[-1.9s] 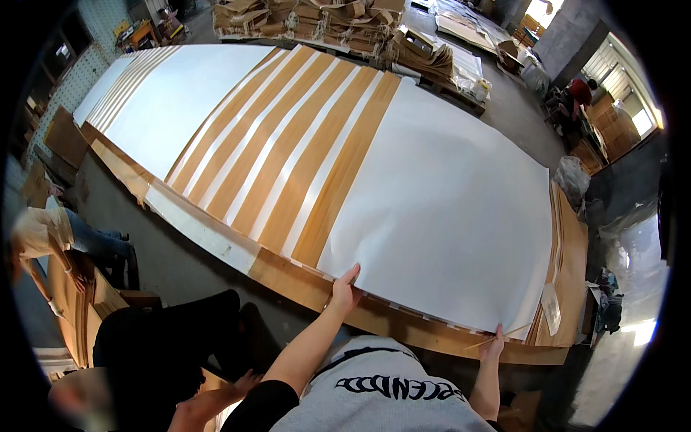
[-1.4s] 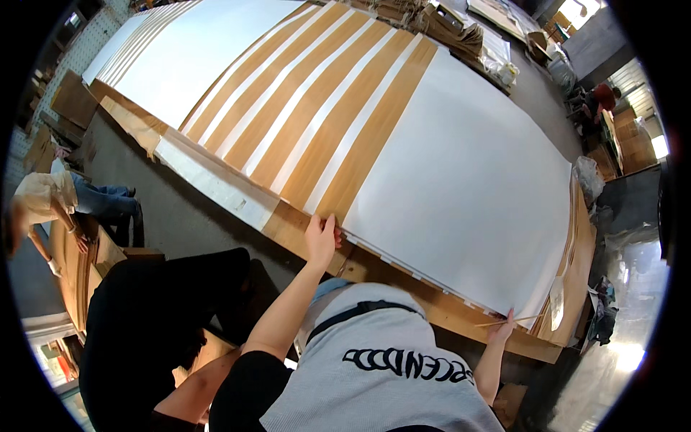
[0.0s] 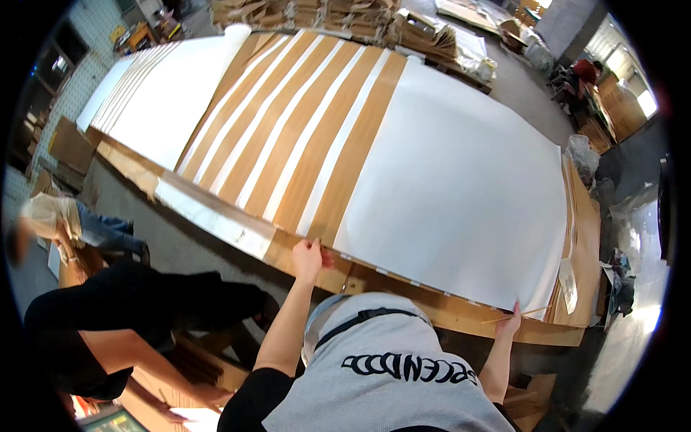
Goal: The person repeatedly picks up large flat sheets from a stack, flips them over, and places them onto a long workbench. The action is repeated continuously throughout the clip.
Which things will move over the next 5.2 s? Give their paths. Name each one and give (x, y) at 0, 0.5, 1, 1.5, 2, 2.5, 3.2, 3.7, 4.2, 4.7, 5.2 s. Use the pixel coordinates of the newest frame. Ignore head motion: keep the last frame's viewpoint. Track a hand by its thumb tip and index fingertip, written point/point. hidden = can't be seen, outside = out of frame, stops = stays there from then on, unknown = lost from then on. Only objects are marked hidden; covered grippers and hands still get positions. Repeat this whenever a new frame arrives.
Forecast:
thin wooden stick: (515, 315) (511, 313) (512, 314) (514, 317) (508, 324) (534, 332) (485, 388) (489, 402) (497, 411) outside outside
large white paper sheet: (459, 184) (457, 199) (457, 211) (473, 208) (498, 222) (524, 245) stops
left hand: (318, 238)/(322, 247) (350, 250)/(345, 248) (376, 265)/(378, 261) (372, 262)/(374, 259) (366, 263)/(370, 261) (395, 257)/(395, 255) (544, 346)/(545, 346) (537, 372)/(536, 372) (559, 362)/(556, 361) (563, 350)/(561, 348) (558, 384)/(556, 383)
right hand: (520, 303)/(516, 297) (517, 301)/(514, 295) (514, 302)/(510, 299) (517, 309)/(512, 306) (511, 316)/(505, 319) (529, 338)/(523, 337) (482, 395)/(477, 393) (490, 404)/(484, 403) (497, 413)/(493, 414) outside outside

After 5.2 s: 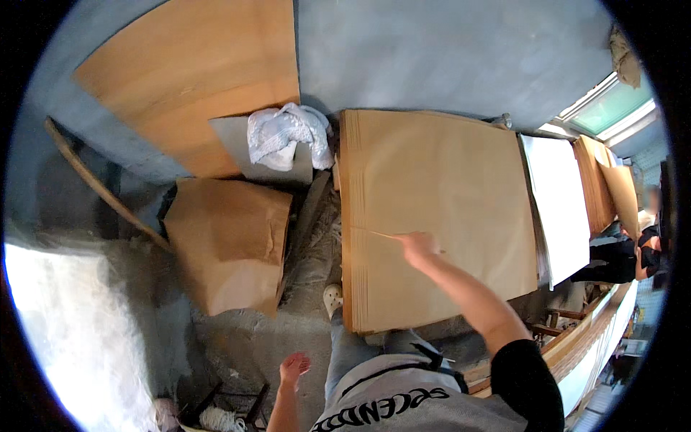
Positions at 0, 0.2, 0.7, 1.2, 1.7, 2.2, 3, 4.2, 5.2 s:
thin wooden stick: (395, 238) (386, 233) (406, 239) (400, 243) (383, 243) (406, 251) (411, 257) (470, 332) (510, 299)
bunch of brown paper sheets: (443, 211) (443, 211) (443, 211) (443, 211) (443, 211) (443, 211) (446, 225) (449, 231) (441, 223)
left hand: (300, 356)/(304, 356) (278, 355)/(282, 355) (267, 348)/(270, 349) (265, 358)/(267, 358) (275, 364)/(278, 365) (340, 306)/(341, 305) (369, 280)/(362, 274) (434, 322)/(434, 316) (420, 323)/(419, 323)
right hand: (408, 245)/(395, 238) (392, 240)/(382, 231) (406, 251)/(395, 237) (400, 253)/(391, 242) (396, 252)/(387, 241) (413, 261)/(406, 252) (418, 268)/(410, 260) (459, 340)/(455, 340) (510, 291)/(508, 293)

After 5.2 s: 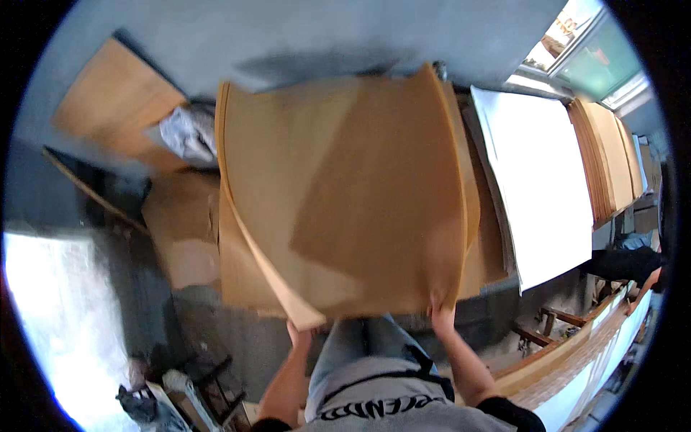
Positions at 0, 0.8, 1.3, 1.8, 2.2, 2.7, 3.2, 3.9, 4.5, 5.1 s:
thin wooden stick: (436, 302) (454, 269) (437, 292) (495, 315) (516, 293) (538, 282) (380, 262) (321, 309) (470, 300) (478, 287)
bunch of brown paper sheets: (345, 200) (339, 202) (358, 202) (379, 210) (380, 206) (377, 202) (315, 214) (278, 322) (364, 310) (361, 309)
large white paper sheet: (537, 184) (537, 184) (537, 184) (537, 184) (534, 205) (537, 193) (470, 224) (355, 219) (371, 219) (371, 218)
left hand: (305, 310)/(308, 310) (306, 281)/(310, 287) (300, 287)/(305, 291) (295, 296)/(299, 301) (288, 298)/(291, 303) (305, 304)/(307, 311) (332, 305)/(335, 306) (327, 310)/(333, 312) (282, 304)/(287, 306) (310, 312)/(312, 311)
right hand: (436, 292)/(435, 293) (446, 265)/(443, 270) (435, 277)/(432, 287) (487, 312)/(485, 314) (511, 295)/(511, 297) (548, 272)/(542, 271) (377, 265)/(372, 263) (327, 321)/(331, 324) (471, 282)/(466, 284) (473, 269)/(469, 278)

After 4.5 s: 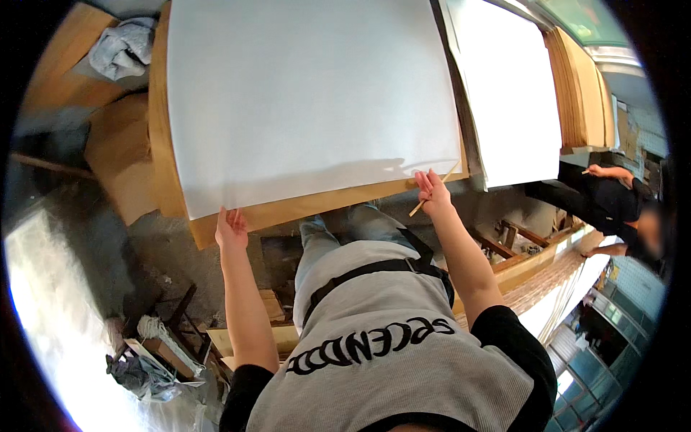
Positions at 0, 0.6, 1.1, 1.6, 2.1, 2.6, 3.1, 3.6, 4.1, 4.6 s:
thin wooden stick: (432, 191) (439, 178) (450, 167) (443, 164) (453, 152) (453, 177) (450, 184) (445, 192) (437, 192) (438, 198)
bunch of brown paper sheets: (313, 203) (307, 207) (218, 213) (211, 218) (206, 218) (207, 212) (207, 213) (195, 200) (182, 175) (176, 166)
large white paper sheet: (313, 97) (315, 99) (313, 95) (310, 101) (307, 102) (312, 117) (313, 120) (315, 114) (325, 109) (334, 101)
left hand: (223, 207)/(230, 209) (255, 211)/(256, 210) (262, 212)/(267, 210) (248, 209)/(254, 210) (247, 219)/(253, 221) (240, 226)/(249, 230) (237, 226)/(243, 231) (233, 228)/(240, 231) (227, 229)/(233, 231) (241, 214)/(250, 215)
right hand: (432, 171)/(426, 174) (433, 158)/(429, 168) (446, 143)/(440, 153) (435, 149)/(431, 161) (447, 148)/(447, 153) (447, 168)/(446, 173) (445, 173)/(443, 178) (439, 180)/(435, 184) (429, 181)/(426, 187) (426, 188)/(422, 200)

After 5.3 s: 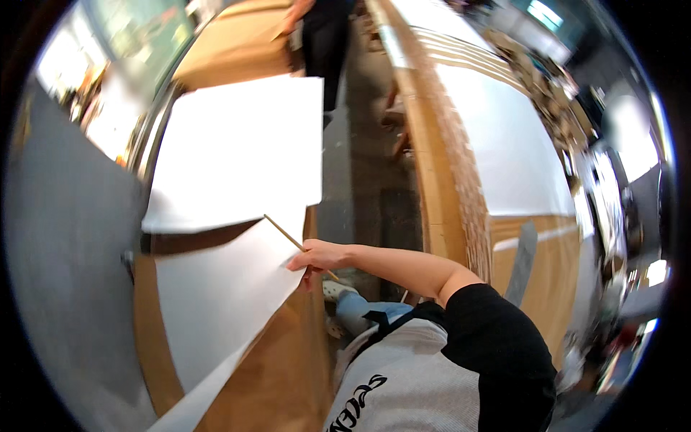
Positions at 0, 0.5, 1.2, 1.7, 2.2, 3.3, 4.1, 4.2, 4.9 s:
thin wooden stick: (302, 248) (543, 84) hidden (569, 198) (466, 230) stops
bunch of brown paper sheets: (265, 373) (327, 54) (574, 83) (558, 158) (491, 79) (481, 77) stops
large white paper sheet: (221, 302) (501, 162) (596, 157) (545, 70) (505, 146) (499, 137) stops
right hand: (290, 265)/(300, 276) (530, 71)/(525, 80) unknown

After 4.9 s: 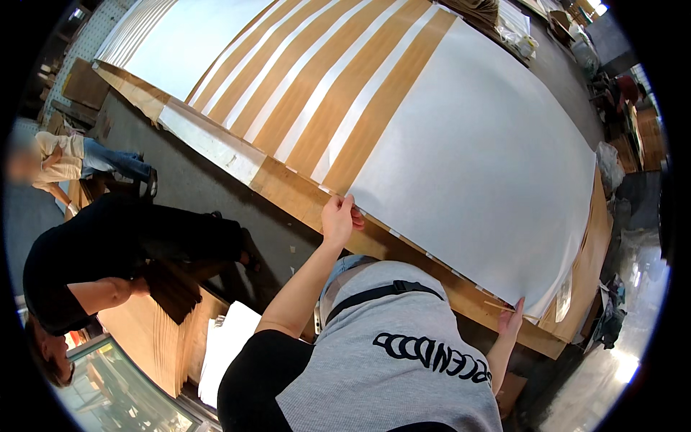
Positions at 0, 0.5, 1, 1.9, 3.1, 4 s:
thin wooden stick: (511, 310) (507, 308) (502, 303) (513, 309) (525, 327) (504, 341)
bunch of brown paper sheets: (387, 99) (397, 89) (393, 85) (430, 108) (454, 108) (454, 108)
large white paper sheet: (475, 167) (491, 160) (486, 165) (504, 202) (521, 209) (544, 213)
left hand: (350, 196)/(353, 207) (347, 195)/(349, 205) (383, 213)/(376, 206) (411, 238)/(421, 232) (401, 233)/(413, 225) (485, 252)/(488, 241)
right hand: (525, 298)/(519, 293) (523, 297)/(517, 291) (516, 295)/(512, 288) (522, 297)/(512, 294) (527, 327)/(522, 326) (500, 349)/(496, 345)

